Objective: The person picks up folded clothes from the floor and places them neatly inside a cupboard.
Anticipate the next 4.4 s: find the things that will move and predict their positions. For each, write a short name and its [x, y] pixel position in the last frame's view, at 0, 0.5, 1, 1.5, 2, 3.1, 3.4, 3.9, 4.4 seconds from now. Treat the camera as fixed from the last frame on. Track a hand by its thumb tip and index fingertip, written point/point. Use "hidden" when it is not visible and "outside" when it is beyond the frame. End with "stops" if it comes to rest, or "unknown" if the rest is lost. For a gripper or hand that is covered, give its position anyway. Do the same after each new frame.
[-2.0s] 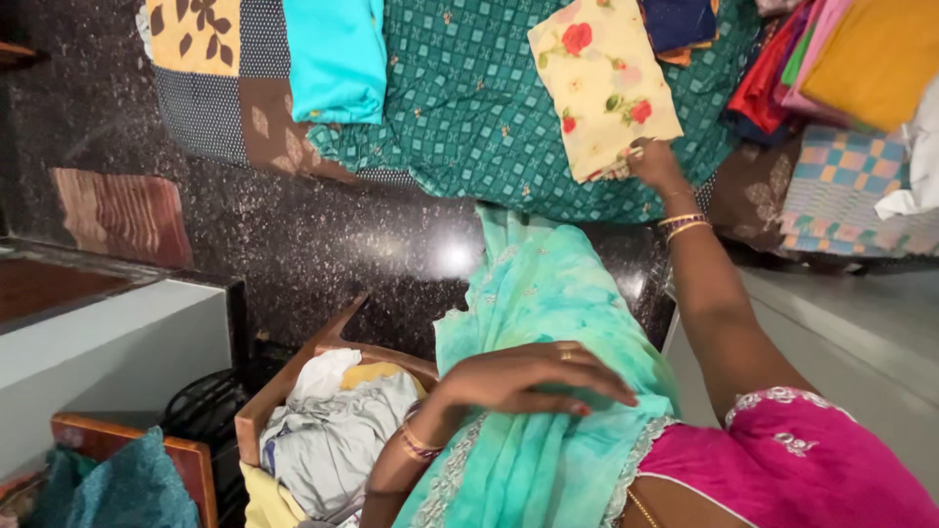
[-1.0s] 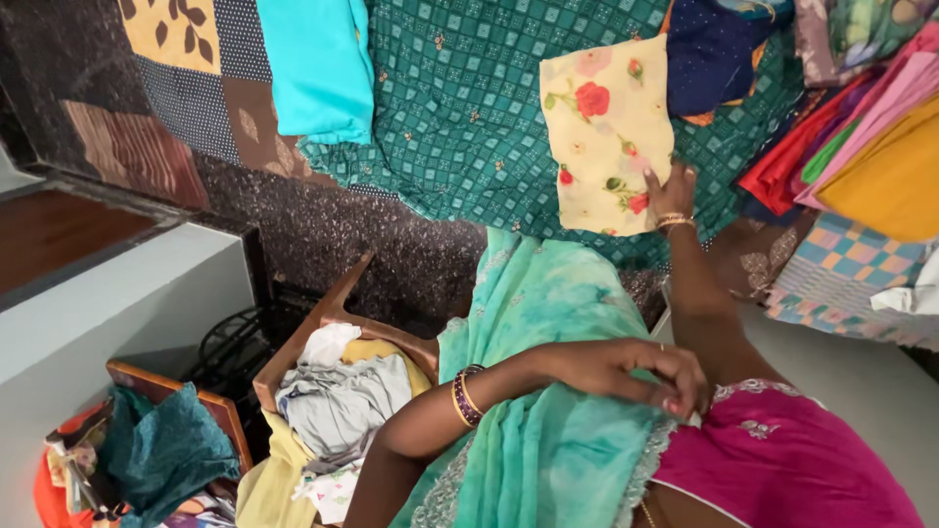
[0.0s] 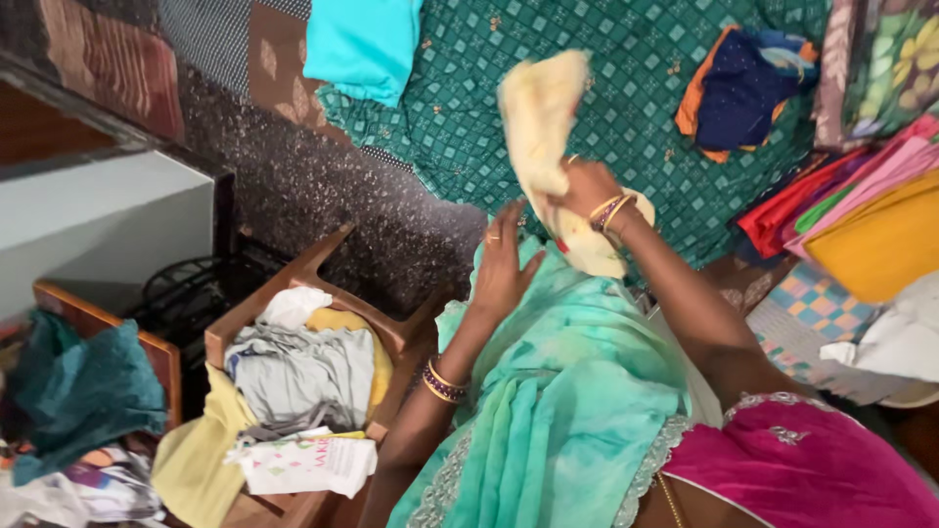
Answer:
folded cream cloth with red roses: [550, 147] [479, 319] [457, 451] outside outside outside outside outside outside
left hand: [544, 255]/[520, 204] [476, 340]/[458, 316] [465, 474]/[448, 451] outside outside outside outside outside outside
right hand: [545, 198]/[560, 174] [498, 330]/[466, 309] [489, 435]/[454, 432] [465, 526]/outside outside outside outside outside outside

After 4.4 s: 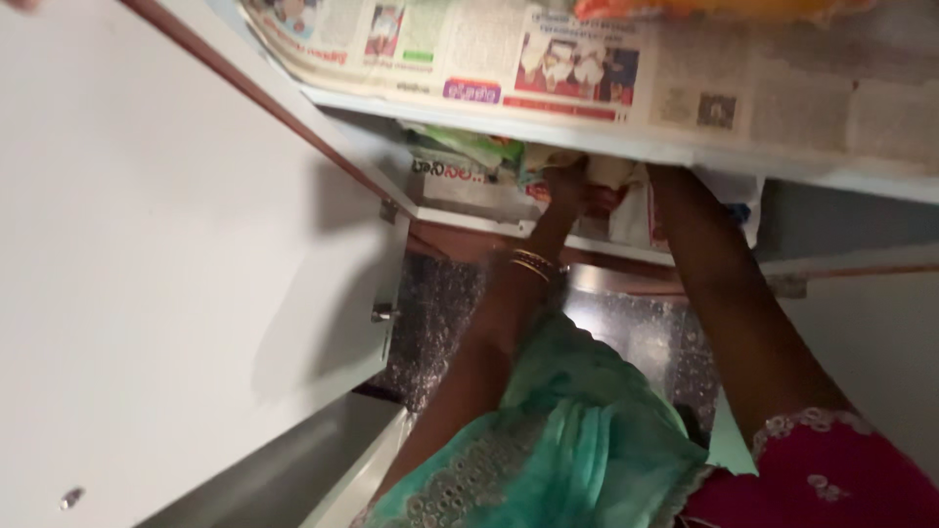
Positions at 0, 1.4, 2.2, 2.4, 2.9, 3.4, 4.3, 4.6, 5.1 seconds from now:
left hand: [596, 110]/[592, 121] [451, 468]/[460, 446] outside outside outside outside outside outside outside
right hand: [639, 108]/[643, 103] [518, 236]/[522, 217] outside outside outside outside outside outside outside

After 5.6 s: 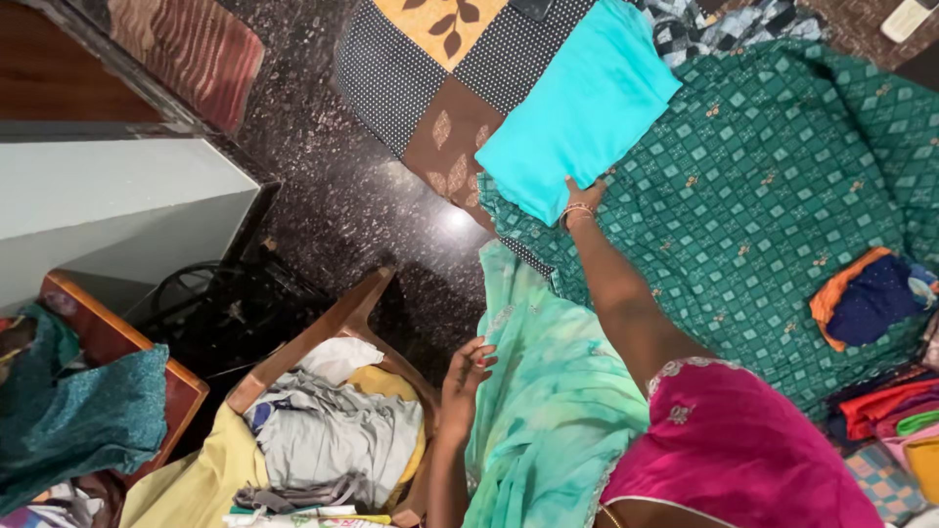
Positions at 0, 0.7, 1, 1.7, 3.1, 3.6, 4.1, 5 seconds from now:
folded plain turquoise cloth: [581, 114] [562, 155] [515, 264] outside outside outside outside outside
left hand: [480, 361]/[479, 340] [476, 415]/[477, 389] [469, 470]/[466, 441] outside outside outside outside outside
right hand: [565, 162]/[590, 159] [552, 200]/[557, 180] [522, 291]/[520, 277] outside outside outside outside outside

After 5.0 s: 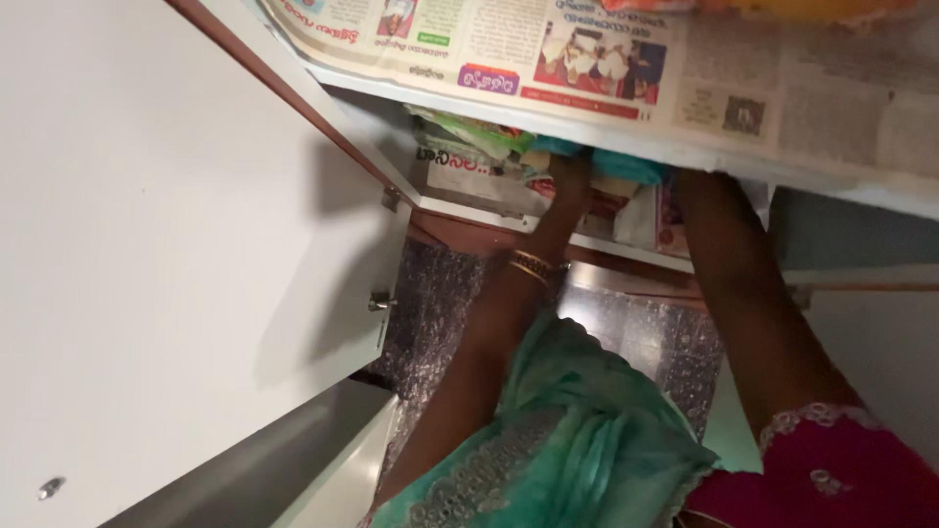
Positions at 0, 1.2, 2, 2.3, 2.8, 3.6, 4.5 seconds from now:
folded plain turquoise cloth: [613, 163] [563, 133] hidden hidden hidden hidden hidden
left hand: [592, 135]/[585, 126] [423, 451]/[427, 429] outside outside outside outside outside
right hand: [678, 74]/[684, 61] [575, 150]/[586, 139] outside outside outside outside outside

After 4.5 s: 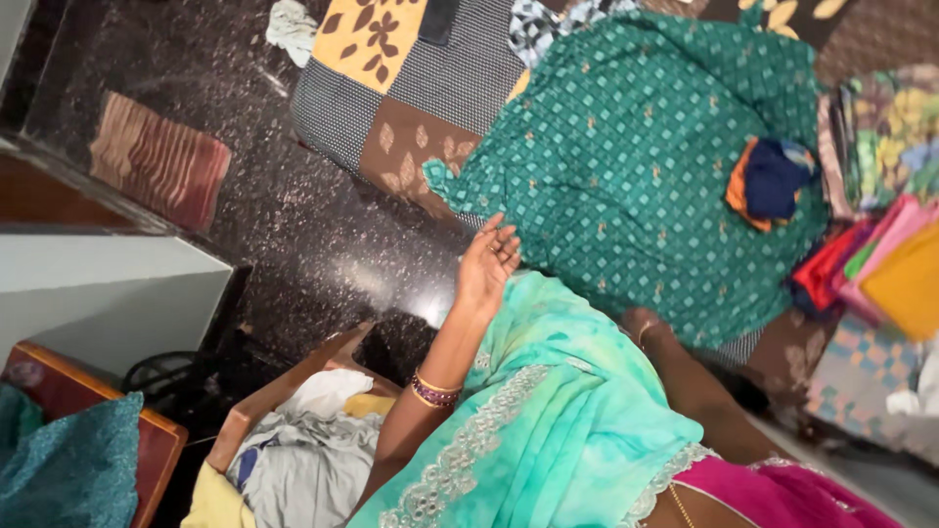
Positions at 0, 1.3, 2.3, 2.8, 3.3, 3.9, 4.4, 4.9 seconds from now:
folded mint cloth with floral vine print: hidden outside outside outside [680, 311] outside outside outside
left hand: [489, 234]/[499, 217] [339, 68]/[351, 72] [426, 48]/[446, 51] [443, 95]/[471, 98] [530, 256]/[554, 273] [603, 387]/[603, 413] [649, 524]/outside outside
right hand: [608, 326]/[616, 323] outside [494, 56]/[492, 40] [507, 162]/[539, 142] [522, 297]/[589, 280] outside outside outside

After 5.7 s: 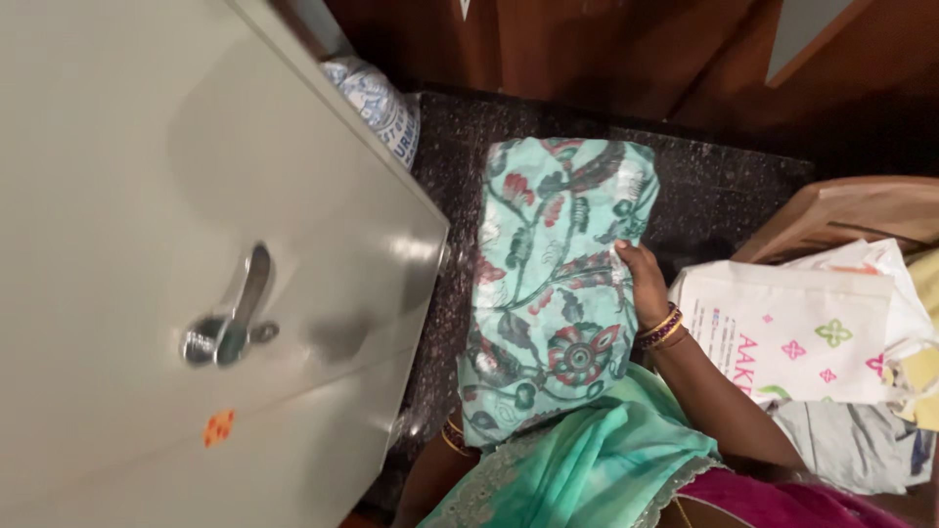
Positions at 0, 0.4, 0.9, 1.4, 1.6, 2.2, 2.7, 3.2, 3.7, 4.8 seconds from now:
folded mint cloth with floral vine print: [558, 279] [596, 98] outside outside outside outside outside hidden hidden hidden
left hand: [493, 332]/[527, 319] [505, 159]/[541, 149] [518, 46]/[548, 39] outside outside outside outside [525, 134]/[508, 133] [544, 389]/[508, 381] outside
right hand: [623, 243]/[598, 239] [674, 56]/[639, 60] outside outside outside outside outside outside [611, 263]/[615, 280] [608, 467]/[605, 482]

